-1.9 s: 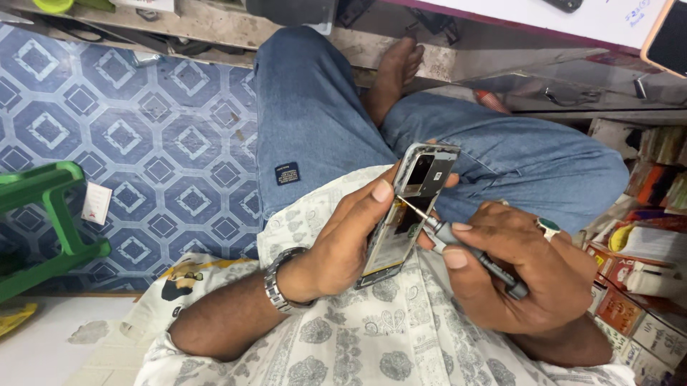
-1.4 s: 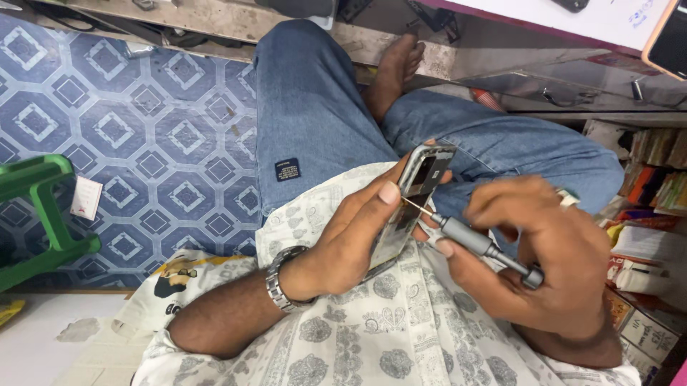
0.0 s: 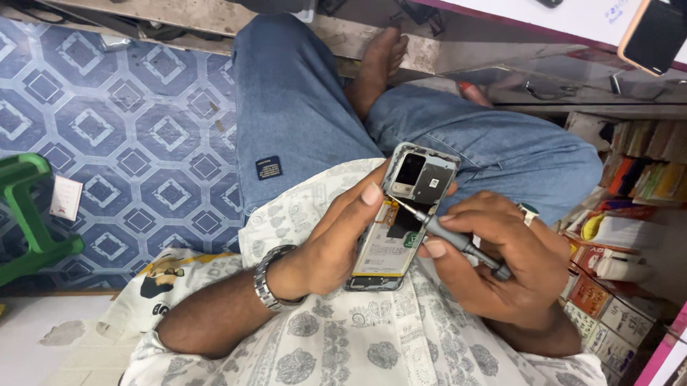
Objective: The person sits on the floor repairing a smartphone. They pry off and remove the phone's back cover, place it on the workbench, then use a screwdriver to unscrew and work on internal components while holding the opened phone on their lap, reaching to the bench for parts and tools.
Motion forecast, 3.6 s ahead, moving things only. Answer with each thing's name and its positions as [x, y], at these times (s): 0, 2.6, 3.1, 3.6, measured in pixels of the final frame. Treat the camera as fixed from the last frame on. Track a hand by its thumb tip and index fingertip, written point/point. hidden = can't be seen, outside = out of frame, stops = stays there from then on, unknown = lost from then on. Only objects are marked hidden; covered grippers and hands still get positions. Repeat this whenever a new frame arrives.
opened smartphone with exposed battery: [403, 218] [330, 160] stops
gray precision screwdriver: [451, 237] hidden hidden outside
left hand: [373, 184]/[430, 163] [299, 127]/[340, 109] [294, 131]/[334, 113] [294, 131]/[335, 112]

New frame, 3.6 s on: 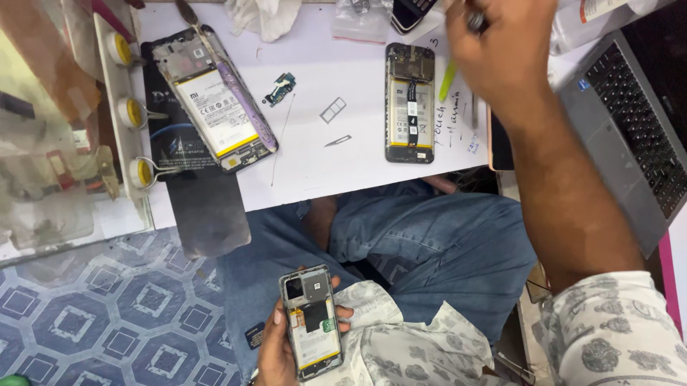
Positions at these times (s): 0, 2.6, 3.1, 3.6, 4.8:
opened smartphone with exposed battery: [311, 322] outside [341, 375] [356, 374] outside
gray precision screwdriver: [473, 19] hidden hidden hidden outside
left hand: [276, 307]/[306, 271] [314, 383]/[343, 323] [303, 368]/[332, 307] [315, 364]/[356, 308] outside/[380, 349]

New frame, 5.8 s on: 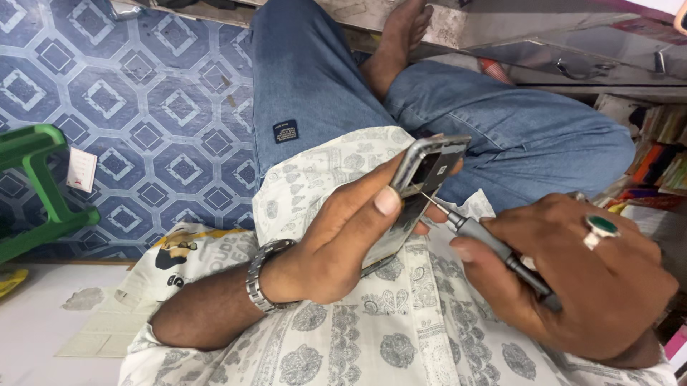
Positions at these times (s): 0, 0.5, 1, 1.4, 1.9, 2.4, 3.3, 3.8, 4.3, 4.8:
opened smartphone with exposed battery: [411, 206] [408, 205] [411, 205] [412, 204] [413, 204] [421, 213] [432, 216] [447, 203] [402, 194] [342, 163]
gray precision screwdriver: [492, 249] [484, 236] [484, 227] [483, 235] [513, 232] [502, 224] [486, 199] [514, 235] outside outside
left hand: [388, 194]/[430, 147] [391, 188]/[436, 155] [392, 181]/[439, 154] [393, 178]/[441, 154] [389, 181]/[406, 112] [396, 191]/[424, 122] [415, 185]/[439, 133] [431, 179]/[448, 110] [381, 155]/[409, 99] [310, 126]/[347, 73]
right hand: [465, 259]/[496, 237] [462, 241]/[490, 222] [462, 249]/[497, 217] [467, 239]/[482, 214] [496, 239]/[517, 214] [495, 229]/[511, 209] [511, 193]/[498, 191] [517, 233]/[526, 209] outside outside

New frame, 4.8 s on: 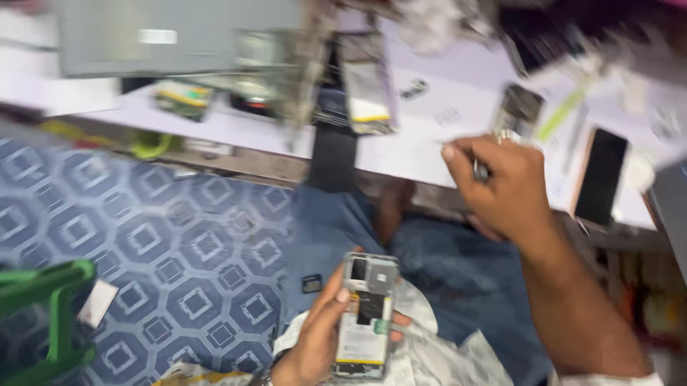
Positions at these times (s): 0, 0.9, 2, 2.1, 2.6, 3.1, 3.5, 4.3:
opened smartphone with exposed battery: [365, 316] [334, 328] [370, 309] [374, 312] [366, 325] [354, 326] stops
gray precision screwdriver: [478, 168] [399, 4] [575, 280] [568, 286] [518, 266] [460, 240] [443, 226] [438, 211]
gray phone back cover: [182, 32] [220, 25] [489, 213] [486, 221] [446, 199] [410, 170] [406, 165] [438, 161]
left hand: [344, 290]/[366, 251] [307, 303]/[332, 258] [340, 288]/[361, 241] [340, 291]/[363, 243] [334, 301]/[358, 253] [319, 305]/[347, 259] stops
right hand: [449, 152]/[454, 149] [333, 25]/[347, 52] [550, 261]/[540, 271] [545, 267]/[536, 277] [495, 249]/[488, 251] [434, 227]/[435, 231] [437, 202]/[421, 215] [437, 186]/[442, 200]

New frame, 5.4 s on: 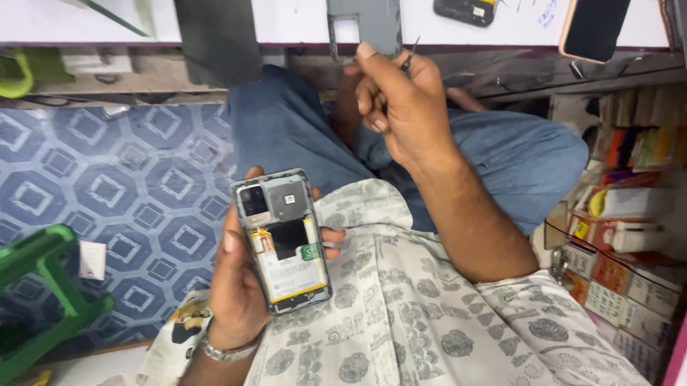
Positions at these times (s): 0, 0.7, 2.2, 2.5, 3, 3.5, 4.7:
opened smartphone with exposed battery: [282, 241] [316, 220] [312, 186] [308, 194] [337, 231] [349, 233] [351, 169]
gray precision screwdriver: [406, 66] [406, 227] hidden outside [380, 255] [369, 263] [367, 186]
gray phone back cover: [365, 16] outside stops
left hand: [228, 229]/[259, 168] [264, 215]/[300, 151] [261, 164]/[300, 115] [252, 173]/[295, 116] [291, 217]/[342, 152] [315, 222]/[352, 161] [311, 127]/[371, 98]
right hand: [367, 50]/[354, 76] [356, 201]/[352, 190] unknown

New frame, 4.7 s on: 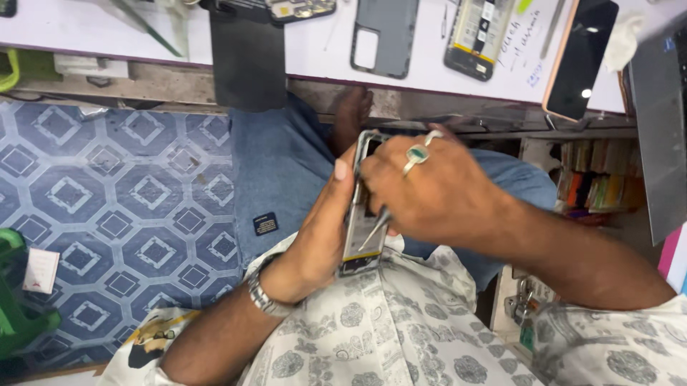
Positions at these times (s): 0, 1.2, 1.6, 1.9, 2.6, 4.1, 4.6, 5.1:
opened smartphone with exposed battery: [367, 204] [340, 232] [352, 262] [373, 275] [381, 278] [384, 257] stops
gray precision screwdriver: [381, 220] [449, 67] [439, 255] [438, 270] [441, 293] [445, 272] stops
left hand: [338, 164]/[387, 140] [305, 205]/[343, 161] [326, 238]/[359, 190] [344, 253]/[377, 209] [361, 263]/[385, 216] [379, 260]/[387, 213] stops
right hand: [380, 195]/[374, 168] [441, 35]/[449, 32] [430, 255]/[454, 241] [434, 278]/[455, 263] [431, 306]/[447, 280] [429, 271]/[443, 254] [432, 278]/[440, 257] [430, 276]/[440, 247]

